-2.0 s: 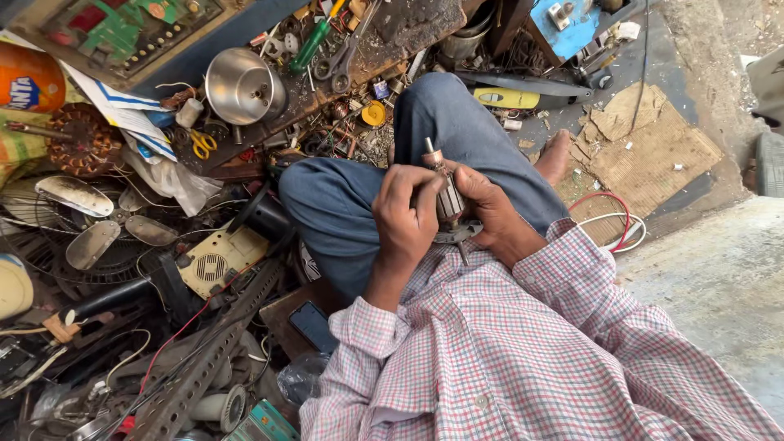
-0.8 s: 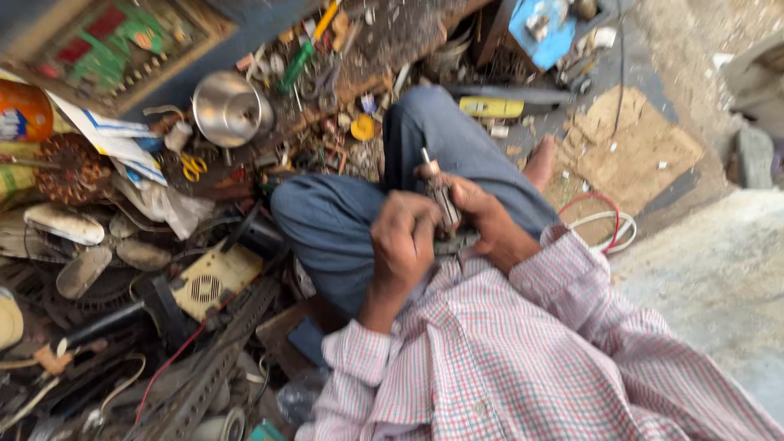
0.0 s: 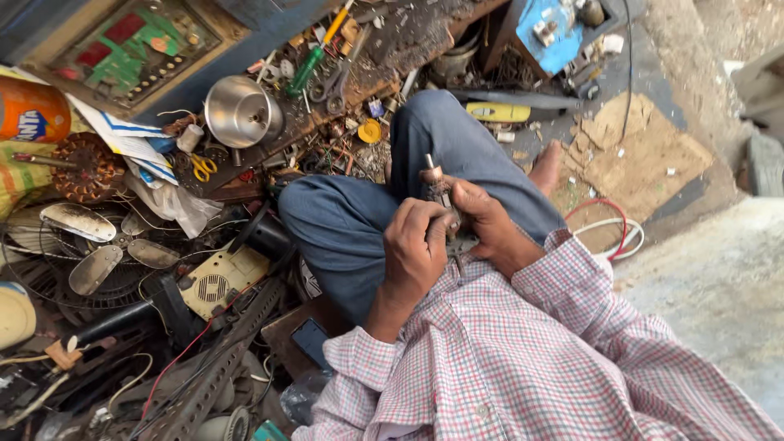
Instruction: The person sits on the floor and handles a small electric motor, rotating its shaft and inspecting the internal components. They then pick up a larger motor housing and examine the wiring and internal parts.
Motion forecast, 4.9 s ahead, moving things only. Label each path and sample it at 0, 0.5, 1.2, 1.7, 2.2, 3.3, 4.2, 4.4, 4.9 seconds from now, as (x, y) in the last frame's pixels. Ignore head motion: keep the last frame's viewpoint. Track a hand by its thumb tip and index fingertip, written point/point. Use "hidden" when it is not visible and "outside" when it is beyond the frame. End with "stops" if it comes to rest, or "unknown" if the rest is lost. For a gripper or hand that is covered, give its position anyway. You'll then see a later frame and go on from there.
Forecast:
small motor armature with shaft and end plate: (442, 208) (445, 208) (446, 204) (445, 197) (446, 196) (372, 182) (374, 185) (373, 181) (379, 175)
left hand: (440, 204)/(436, 206) (431, 218)/(424, 221) (419, 187)/(414, 190) outside (353, 162)/(361, 150) (366, 202)/(364, 168) (358, 225)/(379, 188) (382, 220)/(363, 175) (363, 212)/(373, 180)
right hand: (459, 189)/(426, 180) (463, 184)/(424, 181) (462, 176)/(430, 188) (459, 167)/(422, 163) (463, 176)/(424, 158) (367, 180)/(365, 135) (387, 183)/(374, 173) (382, 186)/(373, 173) (381, 180)/(372, 175)

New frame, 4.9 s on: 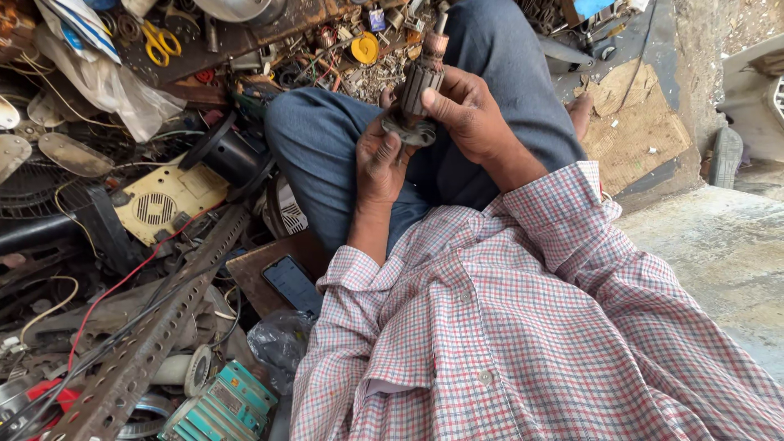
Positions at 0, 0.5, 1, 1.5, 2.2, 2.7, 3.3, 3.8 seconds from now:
small motor armature with shaft and end plate: (420, 88) (416, 95) (413, 103) outside (757, 107) (631, 106) (409, 115) (422, 124)
left hand: (393, 132)/(403, 96) (377, 131)/(403, 106) (374, 133)/(393, 89) (666, 111)/(717, 12) (700, 112)/(713, 74) (600, 169)/(598, 75) (371, 133)/(392, 106) (388, 146)/(418, 126)
right hand: (427, 95)/(412, 87) (423, 107)/(412, 85) (423, 118)/(415, 83) outside (780, 123)/outside (646, 106)/(628, 75) (435, 123)/(434, 96) (454, 107)/(444, 90)

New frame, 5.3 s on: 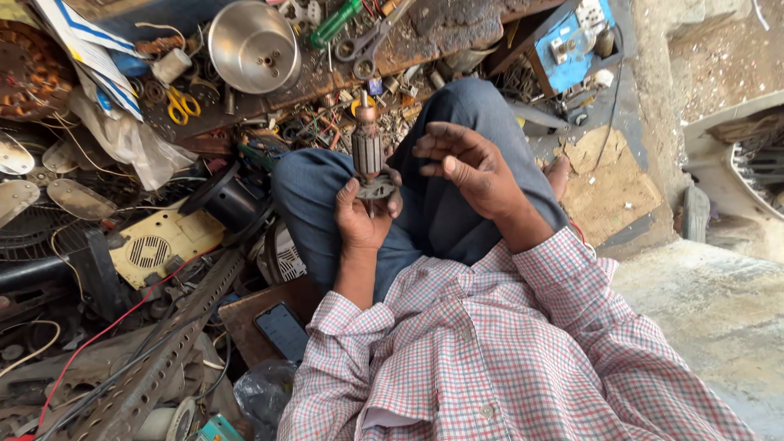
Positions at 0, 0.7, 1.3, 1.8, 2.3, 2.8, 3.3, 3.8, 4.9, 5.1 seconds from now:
small motor armature with shaft and end plate: (368, 152) (367, 151) (368, 147) (368, 145) (384, 156) (412, 169) stops
left hand: (347, 181)/(382, 163) (346, 177)/(384, 166) (346, 164)/(385, 148) (344, 156)/(378, 146) (358, 160)/(395, 151) (392, 178)/(415, 141) (397, 180)/(410, 148) (398, 182)/(415, 147) stops
right hand: (449, 163)/(432, 128) (446, 165)/(430, 131) (436, 155)/(422, 120) (427, 151)/(412, 111) (401, 191)/(397, 138) (406, 188)/(396, 167) stops

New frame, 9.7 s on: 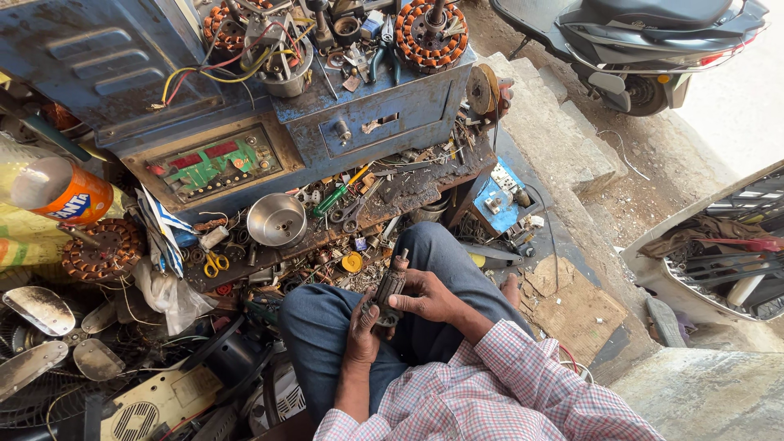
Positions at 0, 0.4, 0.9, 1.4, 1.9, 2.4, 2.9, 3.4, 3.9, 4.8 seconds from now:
left hand: (376, 297)/(390, 282) (383, 300)/(392, 284) (391, 303)/(392, 284) (390, 303)/(389, 279) (390, 303)/(392, 282) (391, 305)/(393, 285) (391, 305)/(394, 288) (391, 308)/(393, 288) (382, 314)/(392, 291) (390, 315)/(397, 292)

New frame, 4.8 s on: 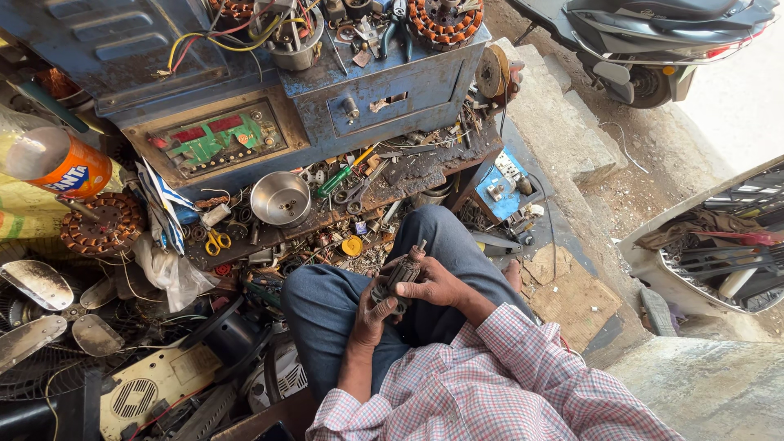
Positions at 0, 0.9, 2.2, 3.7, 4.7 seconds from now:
small motor armature with shaft and end plate: (399, 277) (406, 277) (486, 287) (481, 277) (489, 274)
left hand: (396, 293)/(403, 273) (390, 302)/(396, 265) (495, 328)/(459, 283) (490, 326)/(451, 269) (355, 266)/(380, 250)
right hand: (391, 289)/(379, 264) (400, 284)/(385, 266) (516, 296)/(483, 269) (510, 257)/(466, 257) (501, 256)/(463, 253)

